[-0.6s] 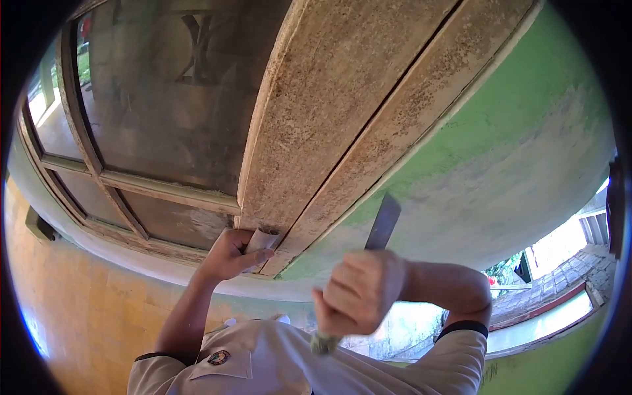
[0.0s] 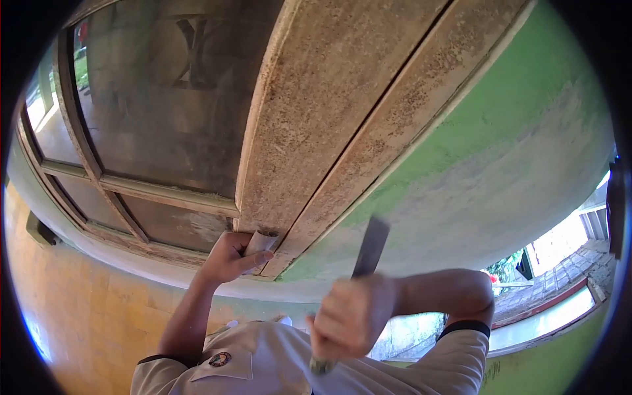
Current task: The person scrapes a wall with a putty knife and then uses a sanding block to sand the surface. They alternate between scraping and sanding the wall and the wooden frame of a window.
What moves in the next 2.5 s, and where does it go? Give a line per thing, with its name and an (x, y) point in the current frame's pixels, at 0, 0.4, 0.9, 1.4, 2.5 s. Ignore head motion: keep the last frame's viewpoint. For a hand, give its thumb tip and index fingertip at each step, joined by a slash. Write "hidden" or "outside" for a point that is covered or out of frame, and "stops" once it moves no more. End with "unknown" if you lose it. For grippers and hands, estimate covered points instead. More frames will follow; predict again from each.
metal putty knife: (363, 270) (357, 271) (355, 289) (374, 257) (520, 231)
right hand: (315, 312)/(334, 314) (318, 307)/(330, 308) (318, 318)/(332, 324) (320, 300)/(335, 306) (565, 276)/(556, 278)

